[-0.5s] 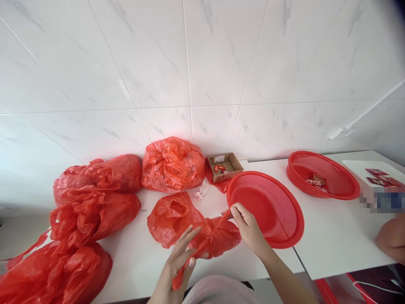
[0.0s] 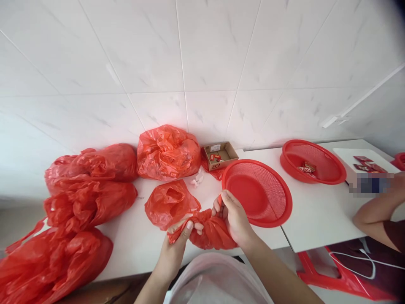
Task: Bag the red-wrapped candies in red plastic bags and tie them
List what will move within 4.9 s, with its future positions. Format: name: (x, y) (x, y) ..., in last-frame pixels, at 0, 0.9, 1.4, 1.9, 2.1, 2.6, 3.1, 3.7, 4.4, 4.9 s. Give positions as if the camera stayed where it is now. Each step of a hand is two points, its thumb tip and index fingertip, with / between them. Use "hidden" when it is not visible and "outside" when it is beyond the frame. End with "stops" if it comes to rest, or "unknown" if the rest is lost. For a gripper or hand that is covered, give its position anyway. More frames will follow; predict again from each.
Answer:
red plastic bag: (209, 231) (212, 243) (204, 222) (205, 246) (204, 251) (205, 252) (200, 247) (196, 259) (133, 290) hidden
left hand: (192, 221)/(203, 226) (204, 221)/(209, 216) (205, 232)/(206, 230) (199, 236)/(197, 234) (198, 235)/(194, 229) (201, 239)/(202, 229) (186, 235)/(192, 233) (187, 245)/(195, 239) outside unknown
right hand: (223, 191)/(222, 206) (208, 209)/(204, 200) (213, 227)/(209, 219) (207, 236)/(204, 227) (203, 241)/(201, 229) (205, 234)/(204, 237) (215, 249)/(217, 257) (187, 245)/(195, 247) (178, 254)/(175, 243) (195, 248)/(195, 251)

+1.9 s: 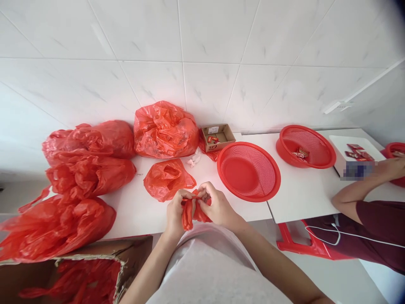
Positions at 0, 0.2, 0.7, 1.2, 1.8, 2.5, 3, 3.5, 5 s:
red plastic bag: (197, 209) (197, 213) (197, 213) (193, 210) (189, 219) (135, 238) hidden hidden hidden
red plastic basket: (306, 147) (306, 147) (306, 147) (306, 147) (306, 147) (306, 147) (306, 147) (306, 147) (298, 140)
left hand: (193, 202)/(191, 200) (192, 201)/(188, 196) (194, 203)/(195, 196) (181, 200)/(186, 198) (181, 207)/(189, 201) (93, 256)/(106, 267) unknown
right hand: (200, 202)/(197, 195) (196, 205)/(195, 196) (198, 199)/(197, 202) (206, 211)/(207, 217) (182, 209)/(189, 211) (174, 216)/(171, 208) (189, 213)/(189, 216) (203, 216)/(201, 219) (272, 148)/(276, 140)

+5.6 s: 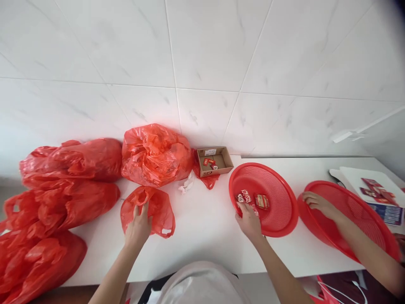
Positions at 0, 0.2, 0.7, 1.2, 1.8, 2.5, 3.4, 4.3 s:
red plastic bag: hidden hidden hidden hidden (139, 237) (175, 226) (185, 240) (194, 242)
small red bag of spare bags: (148, 211) (148, 210) (142, 211) (138, 212) (128, 224) (136, 213) stops
left hand: (150, 213)/(146, 199) (142, 214)/(129, 196) (135, 233)/(118, 219) (142, 234)/(135, 213) (137, 235)/(134, 218) (150, 231)/(152, 231) (149, 245)/(148, 220) (166, 231)/(173, 230)
right hand: (240, 212)/(237, 202) (219, 222)/(216, 212) (155, 215)/(154, 214) (146, 219)/(144, 209) (158, 228)/(155, 227) (197, 238)/(202, 229) unknown

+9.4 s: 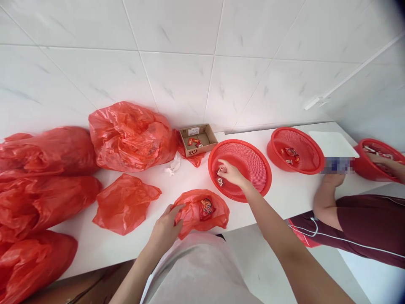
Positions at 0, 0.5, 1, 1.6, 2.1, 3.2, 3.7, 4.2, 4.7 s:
red plastic bag: (200, 211) (199, 213) (197, 214) (193, 211) (194, 210) (194, 222) (177, 245) (165, 262) (167, 237)
bunch of red-and-white candies: (222, 169) (225, 172) (202, 198) (186, 210) (186, 210) (186, 210) hidden hidden hidden
left hand: (178, 220)/(185, 205) (177, 218)/(178, 205) (173, 217)/(173, 199) (170, 220)/(172, 197) (173, 219)/(169, 197) (162, 246)/(161, 251) (142, 248)/(145, 238) (172, 233)/(176, 238) (170, 244)/(179, 246)
right hand: (217, 177)/(214, 165) (222, 173)/(221, 171) (202, 197)/(199, 196) (199, 191)/(197, 188) (219, 177)/(219, 175) (230, 222)/(226, 215) (212, 225)/(209, 214) (161, 244)/(150, 235) (175, 234)/(166, 227)

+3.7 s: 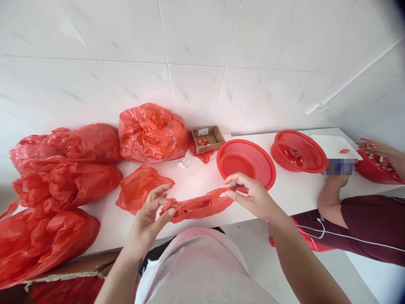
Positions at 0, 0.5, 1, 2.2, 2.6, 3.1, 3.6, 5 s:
red plastic bag: (199, 206) (190, 218) (190, 203) (191, 209) (191, 206) (185, 208) (188, 226) (190, 207)
left hand: (173, 205)/(173, 202) (194, 200)/(196, 206) (191, 210)/(198, 213) (178, 226)/(187, 216) (184, 220)/(193, 224) (168, 204)/(180, 203) (180, 208)/(192, 204) (197, 201)/(203, 206)
right hand: (227, 192)/(224, 186) (189, 201)/(181, 193) (197, 198)/(190, 195) (204, 174)/(210, 174) (199, 170)/(202, 169) (199, 171)/(199, 170) (186, 193)/(184, 192) (190, 179)/(180, 180)

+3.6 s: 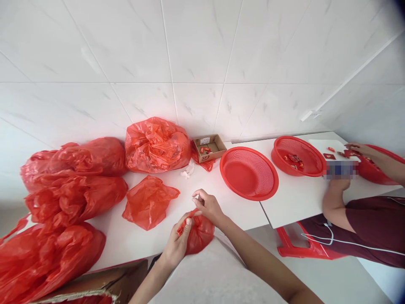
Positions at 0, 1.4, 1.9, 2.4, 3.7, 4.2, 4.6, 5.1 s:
red plastic bag: (199, 234) (201, 214) (200, 214) (196, 206) (191, 209) (193, 222) (186, 196) (187, 210)
left hand: (191, 216)/(201, 211) (207, 208)/(212, 213) (199, 206)/(202, 211) (191, 211)/(190, 210) (184, 205)/(186, 206) (185, 207)/(186, 211) (183, 208)/(179, 212) (184, 208)/(180, 207)
right hand: (194, 200)/(192, 200) (200, 187)/(190, 188) (200, 195)/(198, 195) (203, 209)/(198, 202) (192, 212)/(189, 203) (193, 200)/(191, 205) (198, 207)/(199, 213) (192, 210)/(189, 203)

